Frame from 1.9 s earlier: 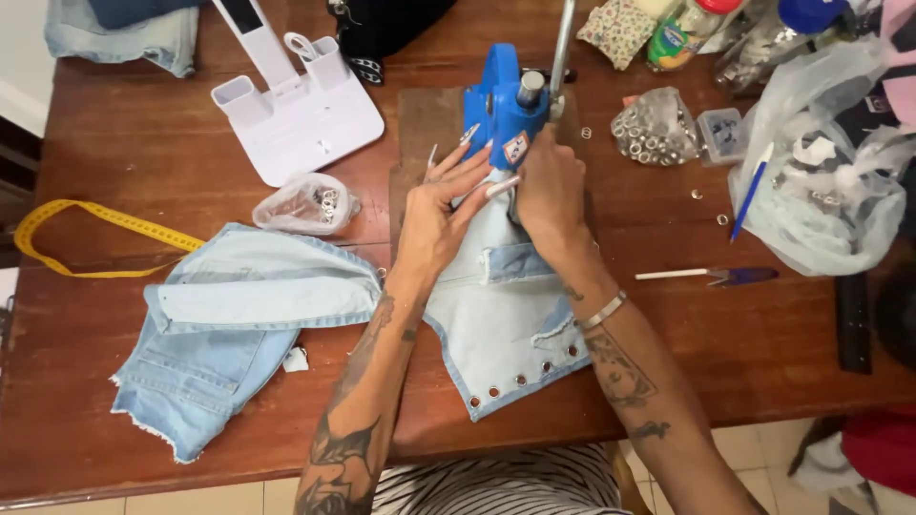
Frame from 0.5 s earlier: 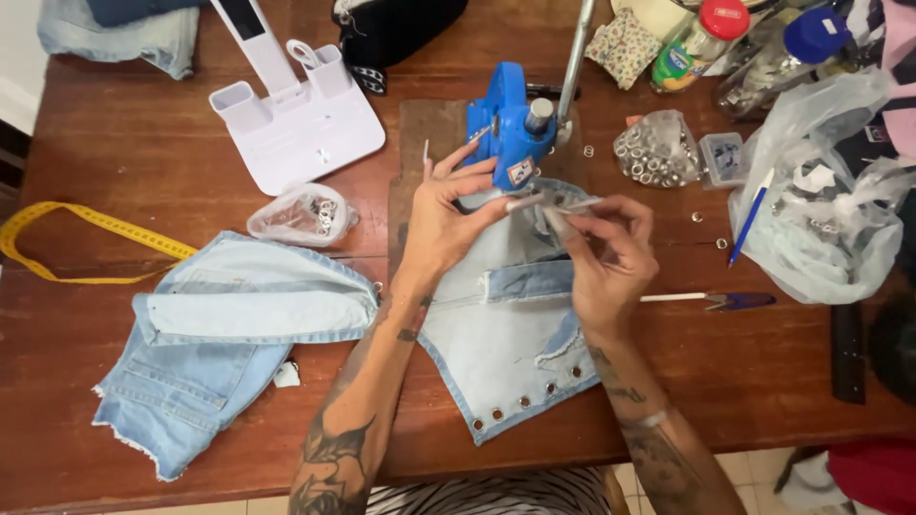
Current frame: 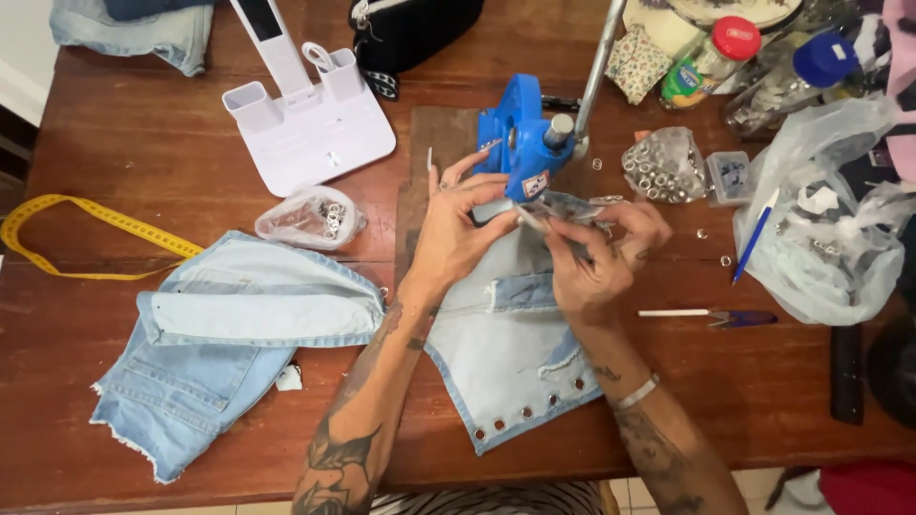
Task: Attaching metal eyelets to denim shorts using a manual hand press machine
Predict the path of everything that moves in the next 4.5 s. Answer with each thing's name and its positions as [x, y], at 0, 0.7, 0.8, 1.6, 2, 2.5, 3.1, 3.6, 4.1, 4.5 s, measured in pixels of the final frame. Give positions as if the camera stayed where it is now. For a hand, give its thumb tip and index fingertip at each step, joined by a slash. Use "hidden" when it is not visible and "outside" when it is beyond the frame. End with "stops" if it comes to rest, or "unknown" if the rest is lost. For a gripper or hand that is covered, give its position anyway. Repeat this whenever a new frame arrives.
right hand: [541, 215]/[555, 220] [535, 221]/[545, 229] [525, 211]/[537, 215] [519, 211]/[525, 203] [515, 211]/[533, 197] [517, 229]/[531, 202] [509, 232]/[525, 206] [517, 212]/[532, 195] [514, 211]/[524, 202] [506, 212]/[522, 203]

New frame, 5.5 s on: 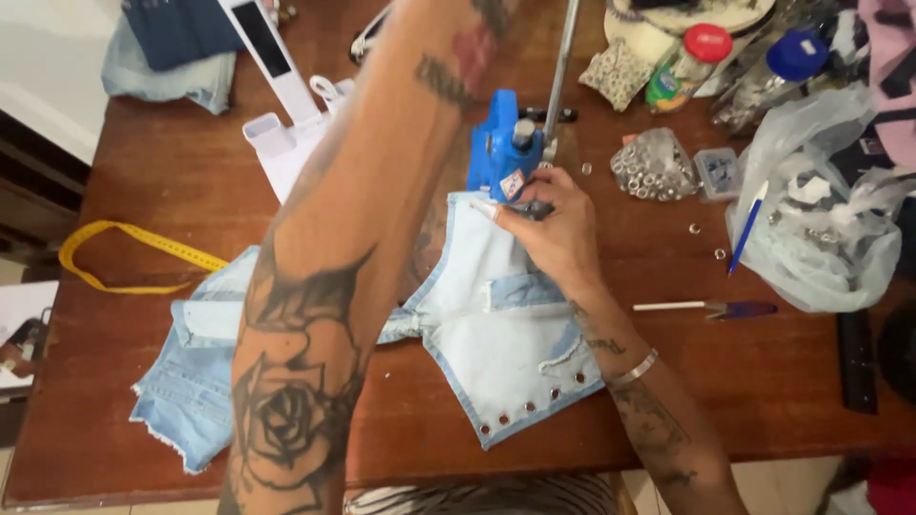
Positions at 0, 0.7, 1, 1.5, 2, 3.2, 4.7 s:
light blue denim shorts with eyelets: [504, 323] [513, 353] [456, 276] [489, 310] [492, 315] [515, 323] [501, 331]
blue hand press with metal lever: [505, 149] [517, 134] [523, 141] [509, 156] [511, 167] [509, 152] [508, 157]
left hand: [487, 31]/[481, 8] [628, 268]/[690, 206] [656, 354]/[635, 358] [583, 406]/[569, 428] [590, 420]/[573, 435] outside [471, 242]/[449, 235]
right hand: [493, 209]/[513, 210] [539, 193]/[530, 183] [543, 178]/[524, 161] [496, 218]/[494, 205] [504, 217]/[524, 226] [491, 225]/[492, 201] [542, 222]/[544, 204]

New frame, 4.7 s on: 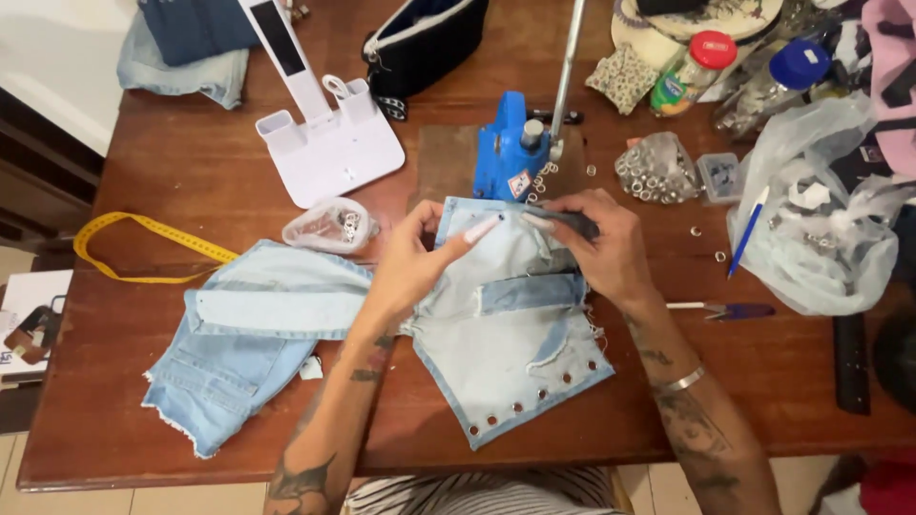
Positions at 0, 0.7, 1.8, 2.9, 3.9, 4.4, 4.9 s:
light blue denim shorts with eyelets: [504, 322] [509, 326] [526, 351] [513, 365] [516, 372] [526, 368] [524, 367]
left hand: [476, 234]/[455, 227] [448, 239]/[435, 251] [484, 329]/[480, 341] [485, 334]/[481, 352] [491, 319]/[477, 330] [662, 255]/[652, 264] [575, 386]/[591, 284]
right hand: [546, 216]/[547, 198] [518, 273]/[530, 255] [657, 235]/[672, 256] [541, 339]/[521, 359] [511, 356]/[518, 381] [501, 356]/[496, 360] [525, 321]/[510, 333]

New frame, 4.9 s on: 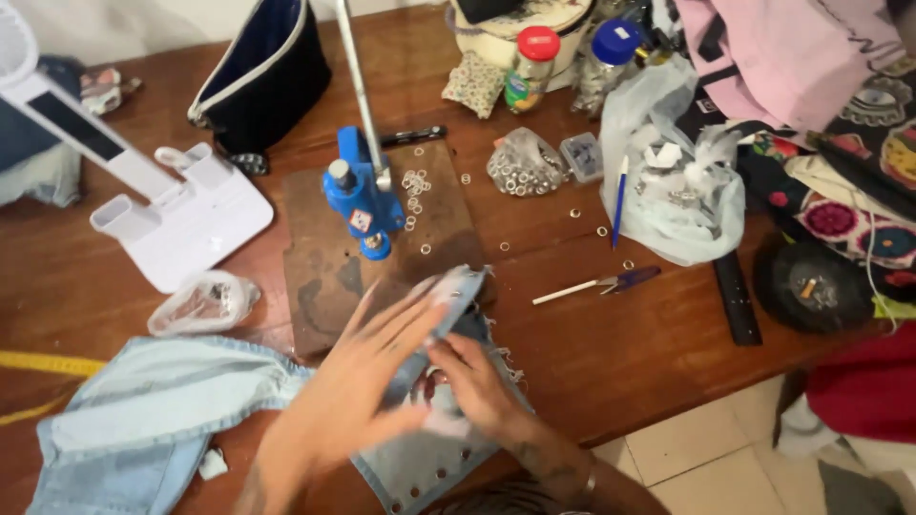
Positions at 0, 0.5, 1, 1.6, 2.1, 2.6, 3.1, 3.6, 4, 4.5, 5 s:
light blue denim shorts with eyelets: [437, 401] [443, 427] [434, 429] [436, 421] [437, 421] [404, 413] [414, 390] [415, 371] [409, 350] [415, 360] [416, 353]
left hand: [455, 418]/[457, 308] [380, 439]/[415, 420] [389, 439]/[413, 417] [392, 440]/[415, 409] [396, 438]/[417, 408] [374, 344]/[381, 342] [357, 295]/[345, 327] [340, 279]/[353, 285] [332, 251]/[343, 266] [349, 252]/[356, 266] [340, 271]/[352, 239]
right hand: [427, 354]/[417, 370] [550, 212]/[585, 198] [469, 232]/[481, 216] [381, 240]/[395, 217] [380, 240]/[386, 230] [413, 346]/[412, 321] [407, 267]/[408, 278] [410, 255]/[410, 258] [394, 224]/[409, 234] [396, 229]/[414, 236] [396, 233]/[406, 237]

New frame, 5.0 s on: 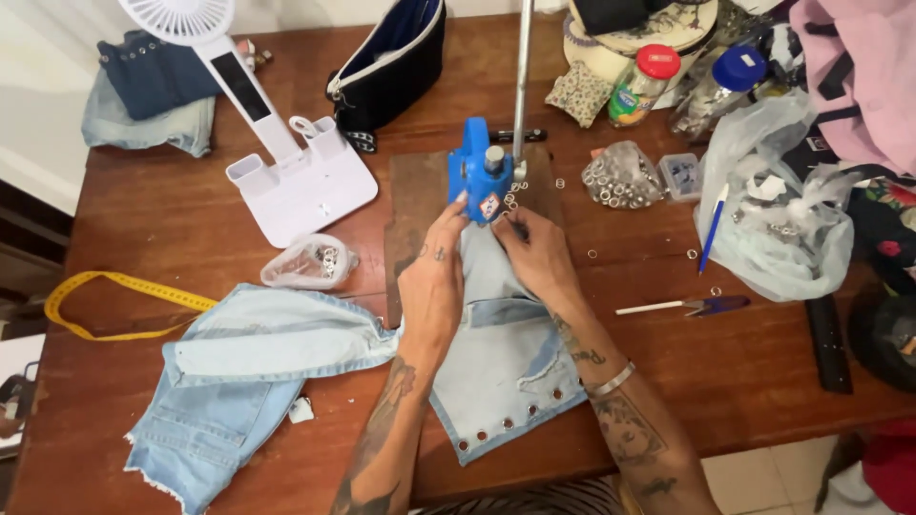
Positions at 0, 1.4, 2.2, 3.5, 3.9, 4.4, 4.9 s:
left hand: [447, 247]/[466, 220] [463, 260]/[499, 244] stops
right hand: [495, 221]/[500, 227] [519, 152]/[525, 142] [518, 147]/[518, 136] [482, 230]/[486, 225] [481, 228]/[484, 216] [475, 234]/[485, 213] [479, 228]/[484, 207]

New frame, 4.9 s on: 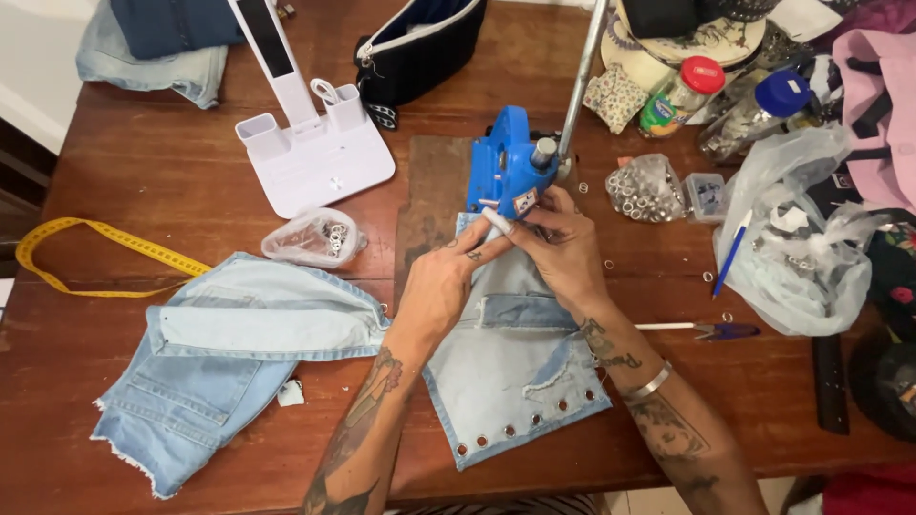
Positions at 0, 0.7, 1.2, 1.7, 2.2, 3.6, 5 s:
blue hand press with metal lever: [514, 164] [514, 164] [514, 164] [514, 164] [514, 164] hidden [489, 187]
right hand: [500, 227]/[508, 205] [503, 232]/[511, 210] [545, 274]/[551, 249] [514, 289]/[503, 236] [515, 281]/[499, 228] unknown

